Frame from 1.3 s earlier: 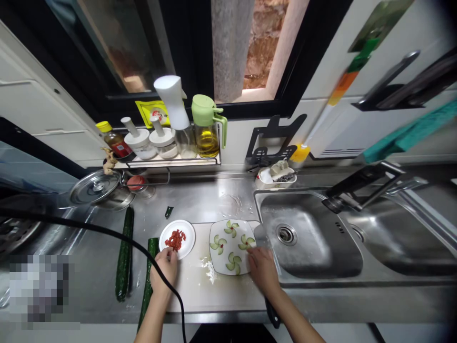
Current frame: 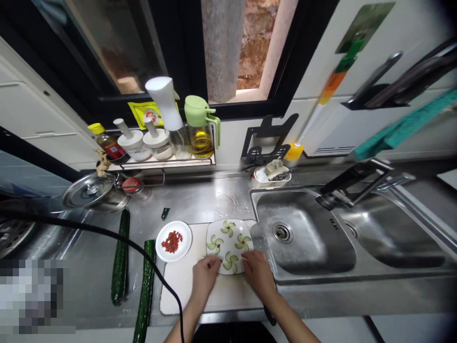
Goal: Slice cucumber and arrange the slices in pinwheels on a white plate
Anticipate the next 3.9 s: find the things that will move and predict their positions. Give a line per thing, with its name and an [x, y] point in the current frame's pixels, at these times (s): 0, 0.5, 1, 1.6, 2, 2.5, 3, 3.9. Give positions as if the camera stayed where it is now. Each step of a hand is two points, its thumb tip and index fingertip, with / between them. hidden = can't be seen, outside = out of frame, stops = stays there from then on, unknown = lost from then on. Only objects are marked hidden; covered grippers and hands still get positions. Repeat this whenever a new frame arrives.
red goji berry: [220, 259] hidden hidden hidden [231, 263] stops
left hand: [219, 259]/[222, 262] [230, 259]/[234, 265] [229, 261]/[232, 268] [228, 262]/[231, 269] [226, 262]/[230, 269] [210, 262]/[207, 257] [215, 261]/[212, 253] [206, 264]/[203, 255]
right hand: [247, 259]/[241, 256] [242, 266]/[236, 266] [240, 267]/[232, 264] [240, 267]/[233, 265] [243, 266]/[236, 263] [255, 258]/[253, 248] [253, 252]/[250, 247] [248, 254]/[250, 246]

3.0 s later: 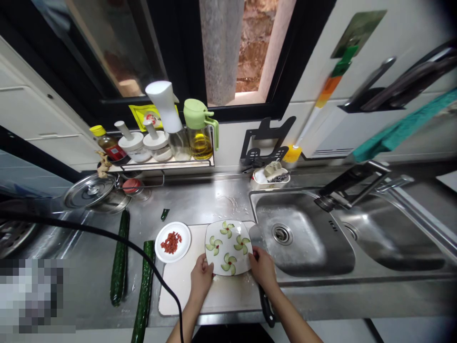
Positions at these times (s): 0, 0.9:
left hand: [213, 262]/[211, 255] [205, 264]/[201, 256]

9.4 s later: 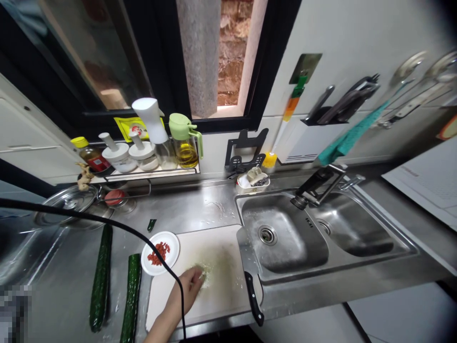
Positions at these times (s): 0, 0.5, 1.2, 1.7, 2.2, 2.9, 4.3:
empty white square plate: hidden hidden [222, 210] [213, 212] stops
cucumber with a cut end: [132, 300] [132, 300] [132, 300] [132, 300] [132, 300] [133, 297] [188, 301]
black-handled cleaver: [248, 271] [248, 271] [248, 271] [248, 271] [248, 271] [248, 271] [237, 269]
left hand: [202, 275]/[202, 280] [200, 276]/[198, 282] [200, 274]/[200, 281] [202, 271]/[203, 277] [197, 267]/[198, 273] [143, 274]/[136, 272] [211, 280]/[216, 262]

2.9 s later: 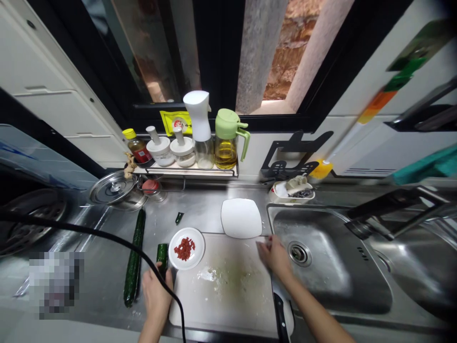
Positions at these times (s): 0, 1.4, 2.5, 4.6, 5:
cucumber with a cut end: [158, 286] [209, 309] [206, 307] [207, 302] [206, 301]
black-handled cleaver: [278, 291] [265, 291] [256, 282] hidden [251, 299]
left hand: [169, 268]/[163, 264] [237, 296]/[242, 277] [238, 291]/[244, 279] [237, 291]/[242, 282] [237, 291]/[242, 282]
right hand: [261, 243]/[267, 241] [275, 320]/[267, 301] [275, 313]/[260, 295] unknown

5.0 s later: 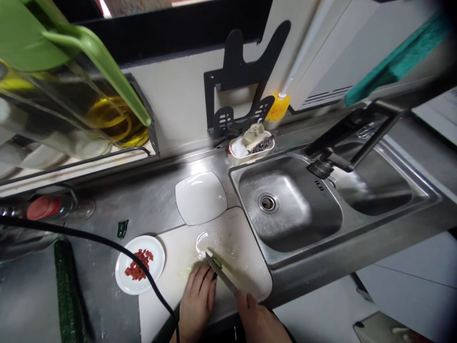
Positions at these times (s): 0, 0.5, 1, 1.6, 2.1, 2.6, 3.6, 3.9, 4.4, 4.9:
black-handled cleaver: [228, 280] [224, 274] [221, 269] [234, 286] [234, 288] [235, 290] [227, 279] [224, 274] [222, 271] [232, 283]
right hand: [254, 310]/[236, 294] [243, 296]/[232, 288] [241, 290]/[228, 284] [264, 323]/[240, 299] unknown

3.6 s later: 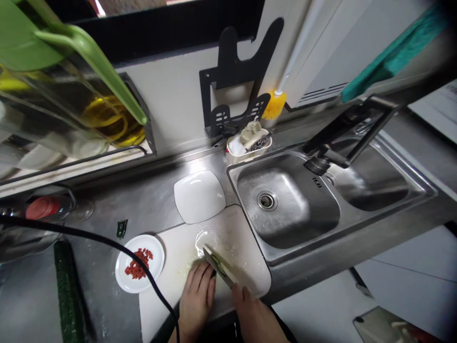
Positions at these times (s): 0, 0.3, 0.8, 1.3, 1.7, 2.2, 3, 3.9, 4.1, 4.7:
black-handled cleaver: [226, 276] [223, 271] [222, 268] [232, 280] [234, 289] [234, 288] [228, 279] [222, 271] [221, 270] [234, 288]
right hand: [249, 299]/[233, 288] [243, 291]/[231, 288] [243, 288]/[229, 280] [262, 310]/[240, 293] [266, 321]/[242, 304] [261, 315]/[242, 305] [252, 300]/[236, 295] [240, 289]/[229, 283] [241, 289]/[230, 281] [265, 317]/[242, 298]

